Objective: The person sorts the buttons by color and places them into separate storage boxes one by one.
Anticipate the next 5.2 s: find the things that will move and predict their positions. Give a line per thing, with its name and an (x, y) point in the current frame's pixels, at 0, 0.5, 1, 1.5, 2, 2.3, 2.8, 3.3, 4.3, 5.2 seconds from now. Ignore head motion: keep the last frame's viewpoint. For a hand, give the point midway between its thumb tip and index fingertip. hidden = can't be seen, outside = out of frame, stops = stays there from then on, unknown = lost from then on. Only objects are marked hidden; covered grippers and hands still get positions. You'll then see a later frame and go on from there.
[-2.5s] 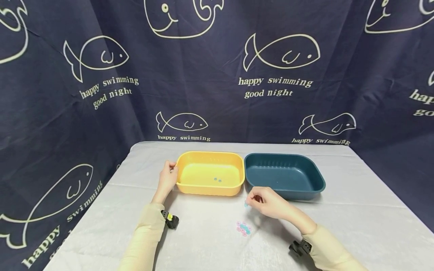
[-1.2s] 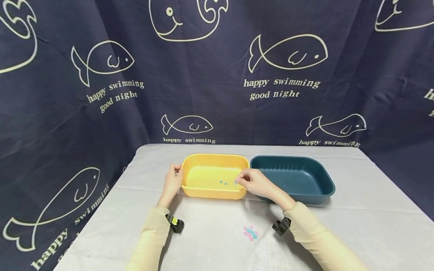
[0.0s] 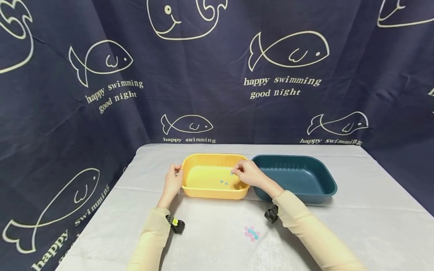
small blue button: (232, 172) (230, 172) (230, 173) (234, 183) stops
right hand: (237, 174) (236, 173) (235, 173) (235, 173) (234, 174) (234, 175) (238, 178) (245, 181) (248, 196) (249, 206)

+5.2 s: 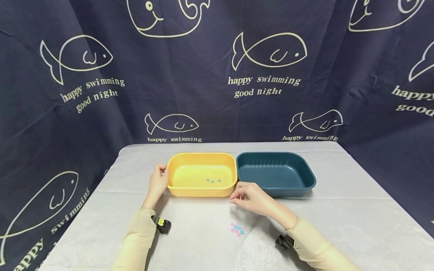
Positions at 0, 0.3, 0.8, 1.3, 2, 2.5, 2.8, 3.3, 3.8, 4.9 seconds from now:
small blue button: (237, 227) (237, 227) (237, 227) (237, 227) (237, 227) (237, 227) (237, 228) (236, 227) (234, 219) (224, 199)
right hand: (235, 202) (236, 209) (237, 215) (238, 223) (241, 228) (240, 229) (241, 228) (240, 225) (240, 218) (231, 200)

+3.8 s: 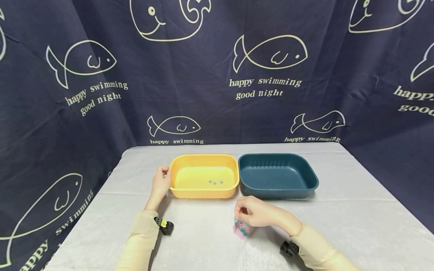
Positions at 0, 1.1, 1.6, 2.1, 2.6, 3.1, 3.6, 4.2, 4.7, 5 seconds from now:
small blue button: (236, 220) (226, 201) (224, 196) (223, 188) (221, 180) (219, 177) (219, 178) (218, 178) (218, 179) (219, 182)
right hand: (242, 219) (232, 201) (229, 195) (227, 186) (226, 180) (224, 177) stops

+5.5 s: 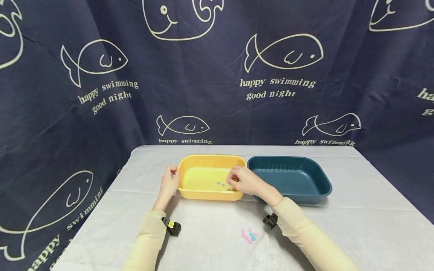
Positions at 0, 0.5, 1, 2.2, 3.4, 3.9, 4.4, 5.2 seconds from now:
right hand: (231, 183) (234, 188) (239, 191) (247, 207) (254, 227) (256, 234) (255, 236) (256, 233)

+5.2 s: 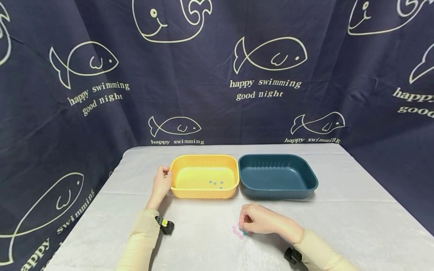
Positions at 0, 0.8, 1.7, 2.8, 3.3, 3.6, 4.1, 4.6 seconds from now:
small blue button: (241, 230) (239, 219) (235, 201) (228, 184) (224, 178) (223, 175) (219, 170) (217, 170)
right hand: (247, 228) (245, 218) (240, 202) (234, 185) (229, 179) (229, 176) (226, 172) (223, 170)

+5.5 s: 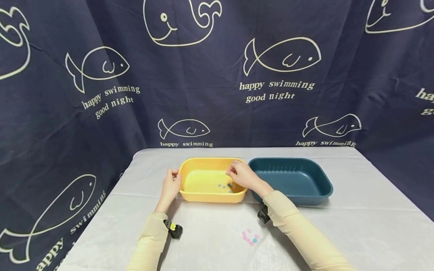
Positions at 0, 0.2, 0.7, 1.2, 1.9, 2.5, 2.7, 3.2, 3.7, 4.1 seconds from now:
right hand: (231, 174) (231, 173) (236, 179) (239, 184) (242, 194) (245, 201) (246, 204) (248, 212) (253, 218) (256, 228)

